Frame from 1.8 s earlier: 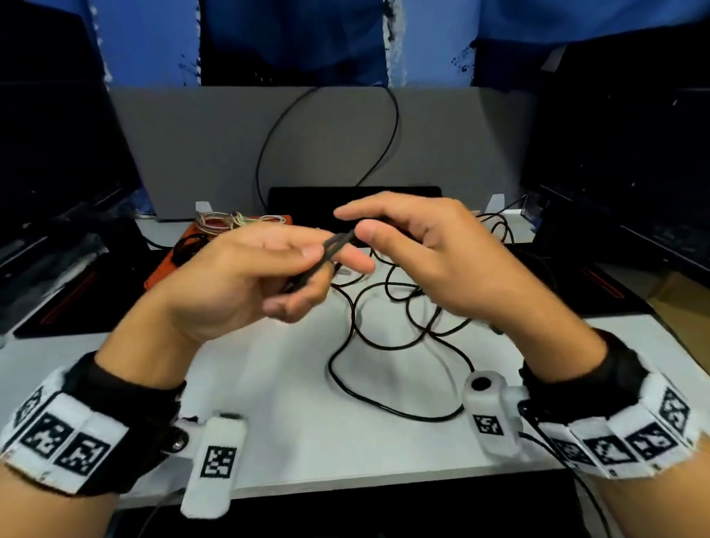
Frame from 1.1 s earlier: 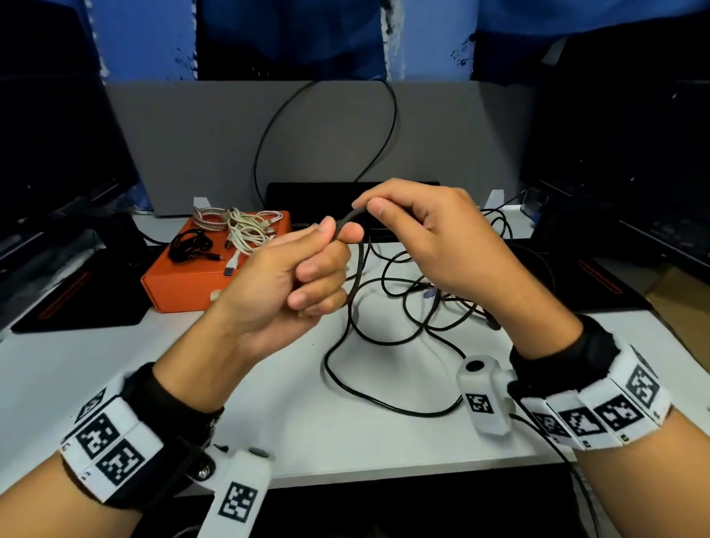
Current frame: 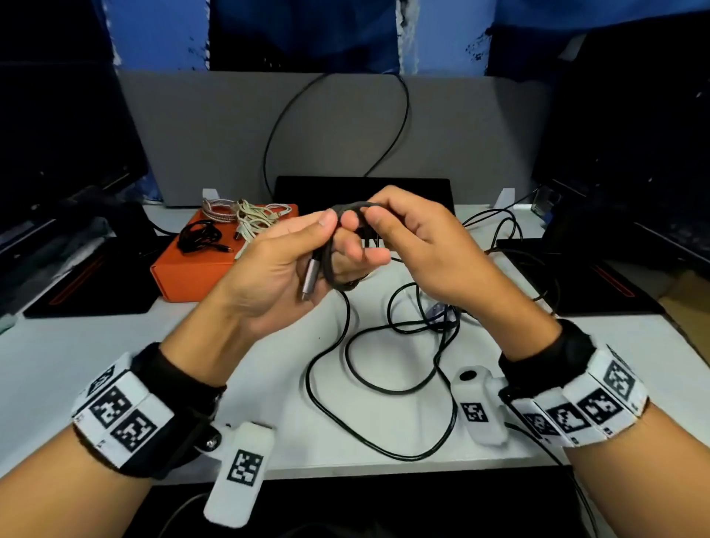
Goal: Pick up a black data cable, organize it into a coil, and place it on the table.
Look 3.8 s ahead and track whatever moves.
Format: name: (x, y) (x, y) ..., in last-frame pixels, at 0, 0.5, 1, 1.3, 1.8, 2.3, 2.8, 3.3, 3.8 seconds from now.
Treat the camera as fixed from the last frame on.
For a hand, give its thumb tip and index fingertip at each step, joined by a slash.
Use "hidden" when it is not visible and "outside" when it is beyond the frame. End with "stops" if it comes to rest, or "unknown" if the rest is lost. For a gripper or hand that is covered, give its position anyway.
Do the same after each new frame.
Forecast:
dark gray USB-C cable with purple strap: (349, 211) (351, 213) (364, 217) (291, 205) (346, 238) (231, 172) (362, 261) (329, 220) (329, 233)
left hand: (333, 218)/(355, 230) (330, 212)/(338, 236) (341, 210)/(349, 237) (259, 158)/(299, 153) (345, 238)/(332, 285) (198, 146)/(206, 153) (332, 199)/(333, 231) (330, 208)/(342, 239) (294, 176)/(335, 176)
right hand: (369, 209)/(363, 229) (372, 194)/(382, 235) (376, 188)/(366, 238) (361, 247)/(334, 228) (359, 240)/(366, 248) (465, 234)/(468, 243) (349, 193)/(327, 189) (346, 196)/(352, 240) (342, 254)/(330, 272)

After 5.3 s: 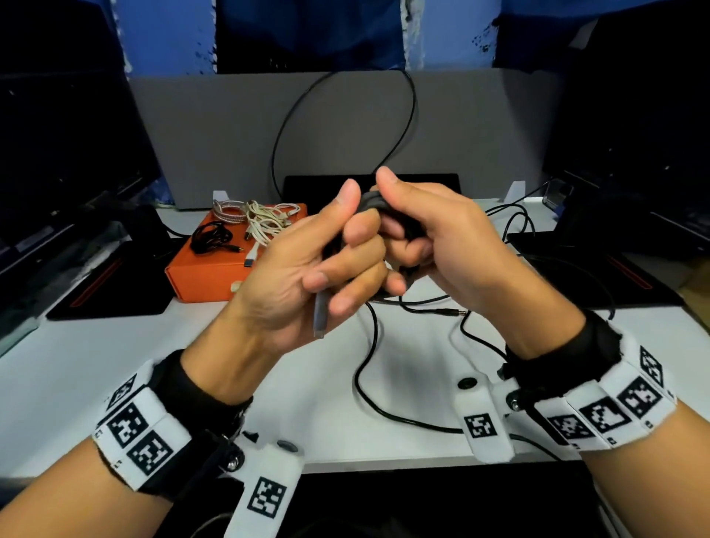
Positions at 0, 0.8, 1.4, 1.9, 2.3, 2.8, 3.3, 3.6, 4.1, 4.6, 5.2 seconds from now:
dark gray USB-C cable with purple strap: (383, 206) (340, 230) (359, 204) (337, 222) (342, 222) (370, 237) (346, 225) (359, 262) (353, 193) (348, 192) (265, 177)
left hand: (358, 189)/(364, 245) (356, 237)/(361, 273) (326, 174)/(381, 176) (349, 250)/(355, 253) (353, 228)/(392, 259) (340, 193)/(338, 223) (347, 175)/(375, 228) (360, 184)/(362, 246) (328, 168)/(334, 205) (319, 174)/(338, 224) (229, 135)/(273, 125)
right hand: (373, 177)/(392, 245) (370, 254)/(376, 273) (379, 197)/(347, 187) (347, 299)/(345, 313) (373, 208)/(385, 216) (364, 179)/(359, 235) (371, 186)/(374, 230) (366, 190)/(375, 238) (379, 177)/(373, 224) (376, 176)/(376, 224) (366, 248)/(338, 226)

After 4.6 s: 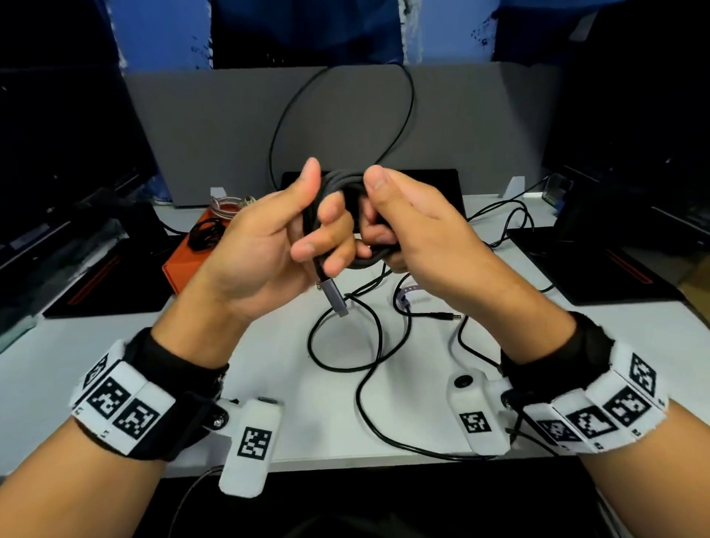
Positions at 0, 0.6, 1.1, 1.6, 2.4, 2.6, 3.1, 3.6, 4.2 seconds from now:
dark gray USB-C cable with purple strap: (346, 186) (261, 172) (333, 202) (281, 215) (301, 217) (302, 217) (227, 156) (311, 202) (375, 247)
left hand: (317, 168)/(336, 218) (225, 129)/(269, 119) (349, 215)/(331, 241) (276, 184)/(278, 203) (291, 190)/(295, 209) (289, 186)/(294, 203) (191, 126)/(202, 145) (289, 172)/(295, 192) (334, 184)/(326, 234)
right hand: (374, 170)/(374, 219) (365, 244)/(336, 222) (361, 206)/(368, 215) (395, 254)/(399, 234) (422, 247)/(409, 227) (397, 226)/(376, 186) (443, 181)/(448, 190) (396, 199)/(378, 154) (357, 192)/(325, 207)

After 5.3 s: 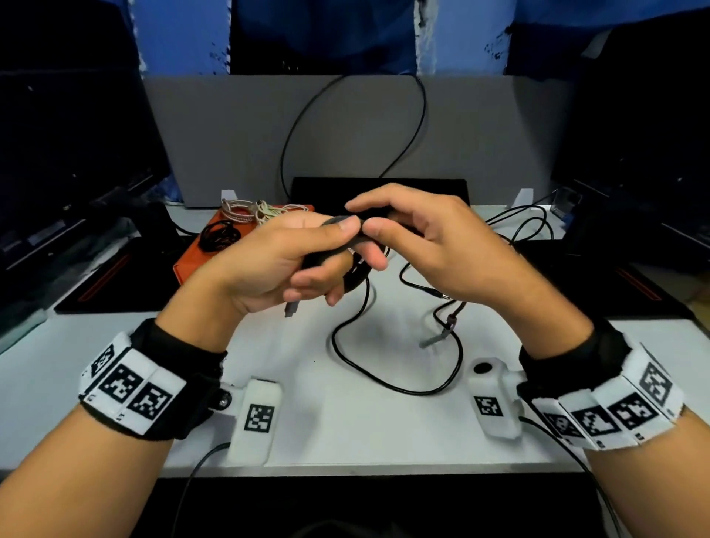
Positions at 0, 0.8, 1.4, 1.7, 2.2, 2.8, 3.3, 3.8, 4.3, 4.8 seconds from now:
dark gray USB-C cable with purple strap: (344, 246) (355, 225) (349, 247) (366, 261) (369, 273) (366, 240) (358, 232) (370, 233) (361, 244) (359, 236)
left hand: (358, 221)/(379, 268) (322, 153)/(391, 165) (363, 200)/(341, 270) (363, 217)/(357, 258) (367, 191)/(363, 229) (372, 183)/(383, 222) (362, 179)/(376, 225) (349, 178)/(359, 156) (349, 183)/(341, 203) (318, 173)/(302, 223)
right hand: (371, 219)/(352, 214) (387, 194)/(383, 229) (368, 233)/(386, 231) (367, 216)/(341, 214) (377, 192)/(374, 225) (378, 185)/(379, 219) (376, 182)/(372, 216) (387, 174)/(374, 221) (369, 185)/(357, 229) (366, 209)/(375, 233)

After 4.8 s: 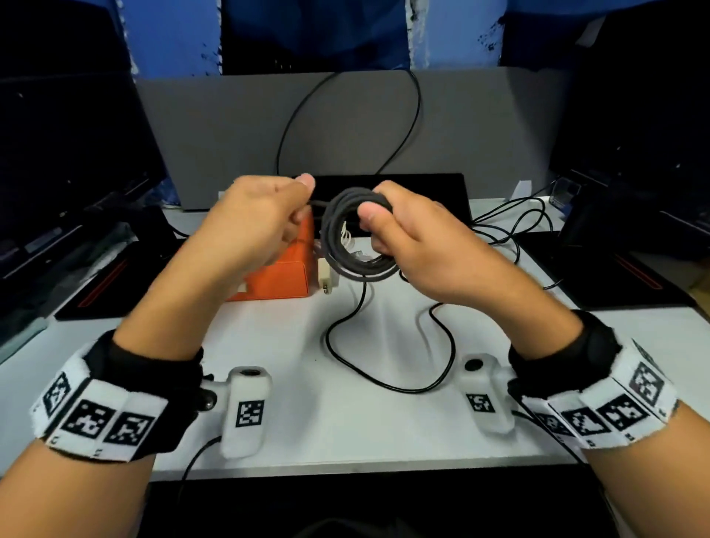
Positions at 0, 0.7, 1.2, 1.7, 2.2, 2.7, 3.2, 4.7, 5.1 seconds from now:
dark gray USB-C cable with purple strap: (355, 233) (356, 236) (340, 245) (350, 242) (363, 252) (355, 231) (355, 226) (356, 246) (357, 251)
left hand: (311, 171)/(296, 222) (368, 241)/(349, 209) (329, 231)/(333, 224) (345, 179)/(328, 240) (358, 203)/(348, 226) (336, 171)/(330, 220) (350, 183)/(354, 182) (346, 187)/(333, 218) (352, 196)/(354, 221)
right hand: (361, 206)/(371, 230) (362, 208)/(373, 240) (336, 228)/(338, 241) (361, 200)/(355, 223) (383, 208)/(368, 235) (393, 193)/(386, 197) (378, 181)/(337, 213) (343, 247)/(343, 260) (355, 232)/(366, 258)

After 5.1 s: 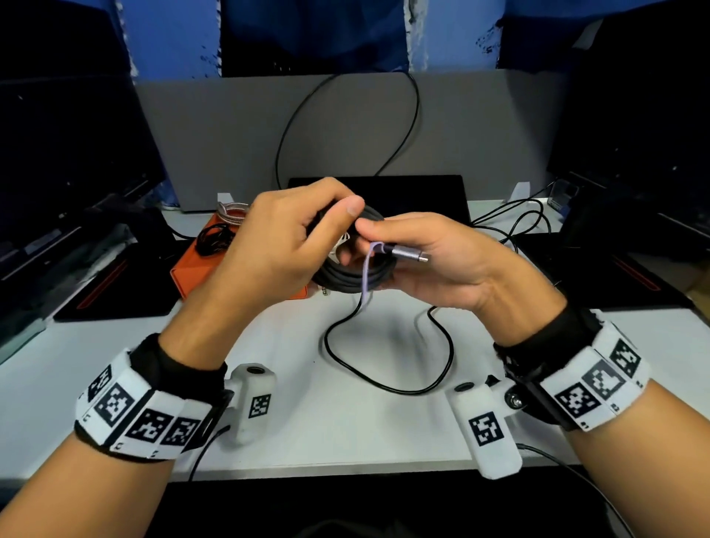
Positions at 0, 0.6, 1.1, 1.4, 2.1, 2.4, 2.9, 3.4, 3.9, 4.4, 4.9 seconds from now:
dark gray USB-C cable with purple strap: (355, 253) (379, 235) (374, 221) (375, 214) (304, 190) (333, 198) (384, 240) (379, 239) (370, 237) (370, 237) hidden
thin glossy black data cable: (390, 389) (390, 389) (390, 389) (390, 389) (390, 389) (429, 383) (508, 354) (472, 366) (402, 109) (388, 151) (372, 336)
left hand: (350, 198)/(352, 222) (381, 295)/(395, 242) (374, 252)/(364, 228) (379, 252)/(377, 223) (279, 176)/(276, 180) (319, 182)/(314, 160) (372, 223)/(377, 219) (420, 211)/(401, 234) (359, 107)/(367, 142) (335, 157)/(355, 185) (451, 171)/(458, 214)
right hand: (353, 234)/(364, 259) (397, 232)/(381, 240) (390, 218)/(383, 235) (393, 208)/(389, 232) (358, 294)/(339, 275) (424, 330)/(432, 314) (466, 325)/(496, 315) (443, 294)/(470, 289) (485, 135)/(508, 153) (469, 83)/(468, 147) (398, 163)/(433, 169)

